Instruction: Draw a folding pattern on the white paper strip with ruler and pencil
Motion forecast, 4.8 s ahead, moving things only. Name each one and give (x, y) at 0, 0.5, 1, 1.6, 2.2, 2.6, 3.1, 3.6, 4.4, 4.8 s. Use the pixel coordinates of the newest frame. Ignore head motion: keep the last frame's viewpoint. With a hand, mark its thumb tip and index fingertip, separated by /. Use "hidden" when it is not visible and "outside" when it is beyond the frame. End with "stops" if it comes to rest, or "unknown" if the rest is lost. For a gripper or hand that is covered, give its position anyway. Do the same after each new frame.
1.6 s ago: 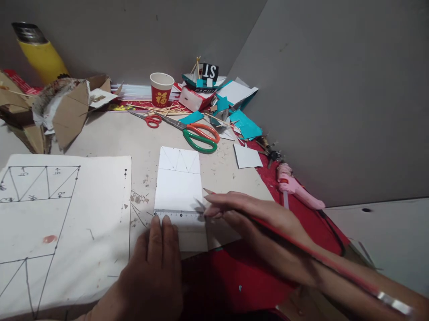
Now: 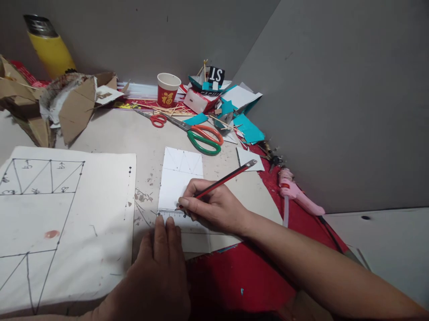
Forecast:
red and black pencil: (219, 183) (219, 185) (220, 187) (220, 188) (222, 178) (223, 176) (223, 178) (284, 211) (290, 256) (298, 254)
clear plastic ruler: (191, 223) (191, 224) (191, 225) (191, 226) (192, 224) (192, 221) (192, 221) (195, 220) (216, 227) (226, 226)
left hand: (187, 268)/(180, 238) (185, 266)/(179, 237) (182, 267)/(179, 239) (183, 267)/(179, 239) (188, 269)/(179, 235) (192, 270)/(180, 229) (192, 266)/(181, 228) (190, 270)/(180, 230) (194, 274)/(196, 242) (197, 274)/(203, 243)
right hand: (176, 203)/(186, 207) (176, 205)/(186, 209) (177, 204)/(185, 210) (177, 206)/(185, 211) (184, 188)/(191, 197) (188, 184)/(192, 193) (188, 186)/(193, 194) (212, 189)/(200, 193) (264, 243)/(250, 225) (270, 240)/(256, 221)

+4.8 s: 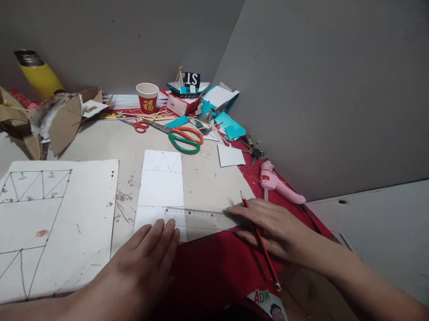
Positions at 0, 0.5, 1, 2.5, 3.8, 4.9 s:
red and black pencil: (260, 239) (259, 234) (256, 231) (260, 232) (203, 178) (201, 181)
left hand: (172, 263)/(178, 235) (179, 263)/(182, 237) (179, 259)/(182, 234) (180, 263)/(184, 229) stops
right hand: (239, 229)/(225, 212) (241, 223)/(225, 210) (239, 221)/(225, 208) (242, 222)/(229, 211) (170, 202)/(178, 201) (171, 202)/(178, 204)

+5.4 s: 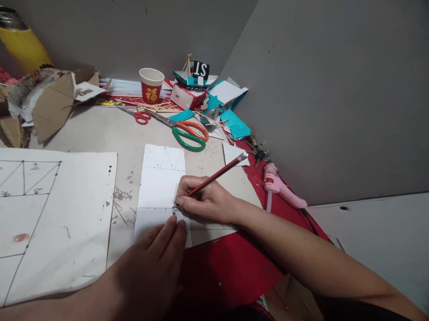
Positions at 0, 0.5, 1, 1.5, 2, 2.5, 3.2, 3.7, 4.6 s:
red and black pencil: (212, 179) (212, 182) (214, 184) (214, 184) (214, 184) (213, 184) (246, 250) (238, 255) (220, 213)
clear plastic ruler: (203, 224) (203, 225) (203, 226) (204, 226) (204, 226) (203, 226) (203, 227) (201, 229) (207, 215)
left hand: (189, 271)/(187, 238) (191, 267)/(187, 241) (189, 268)/(187, 241) (189, 270)/(188, 241) (190, 268)/(187, 241) (188, 268)/(188, 241) (181, 271)/(182, 241) (176, 278)/(186, 242) (128, 173)/(128, 162)
right hand: (176, 202)/(182, 204) (177, 206)/(182, 209) (176, 206)/(183, 209) (175, 205)/(182, 210) (175, 206)/(183, 210) (176, 206)/(183, 211) (240, 235)/(215, 218) (233, 232)/(214, 229) (198, 210)/(198, 201)

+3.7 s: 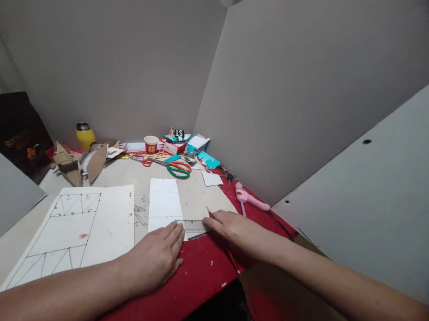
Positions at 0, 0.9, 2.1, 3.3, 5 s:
red and black pencil: (225, 243) (203, 209) (228, 203) (211, 217) (193, 233)
clear plastic ruler: (196, 226) (196, 212) (206, 195) (184, 206) (170, 230)
white paper strip: (165, 206) (165, 206) (162, 197) stops
left hand: (183, 256)/(187, 235) (148, 191)/(146, 187) (155, 192)/(151, 192) (148, 191)/(144, 181) (167, 251)/(162, 236)
right hand: (218, 226)/(206, 228) (190, 209)/(190, 205) (198, 193)/(196, 192) (191, 212)/(186, 203) (178, 229)/(174, 228)

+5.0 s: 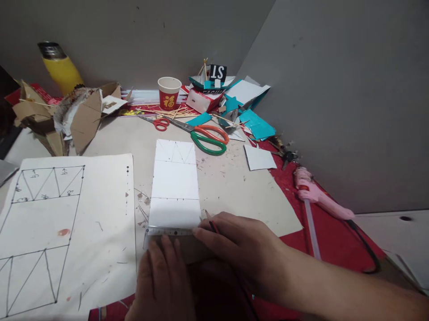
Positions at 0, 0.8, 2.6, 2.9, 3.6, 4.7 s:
red and black pencil: (231, 265) (228, 249) (246, 260) (245, 259) (247, 255) (258, 246)
clear plastic ruler: (189, 241) (190, 245) hidden hidden hidden (194, 224)
left hand: (184, 273)/(176, 246) (193, 275)/(184, 245) unknown
right hand: (205, 252)/(196, 239) (210, 236)/(185, 221) (210, 245)/(186, 221) (211, 245)/(186, 218) (214, 245)/(191, 218) (224, 233)/(206, 221)

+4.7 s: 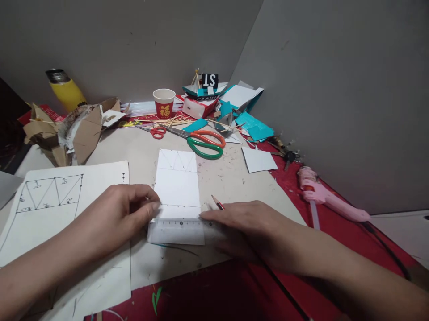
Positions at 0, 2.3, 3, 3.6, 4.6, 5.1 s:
red and black pencil: (255, 252) (241, 262) (242, 263) (240, 263) (302, 263) (293, 295)
clear plastic ruler: (189, 231) (189, 248) (190, 249) (192, 246) stops
left hand: (159, 207)/(157, 217) (182, 280)/(182, 252) (183, 277)/(182, 249) (187, 279)/(181, 249) (185, 274)/(180, 249) (184, 276)/(181, 248)
right hand: (220, 239)/(202, 227) (215, 257)/(205, 248) (216, 257)/(204, 246) (215, 249)/(210, 247) (222, 224)/(207, 221) (231, 254)/(213, 233)

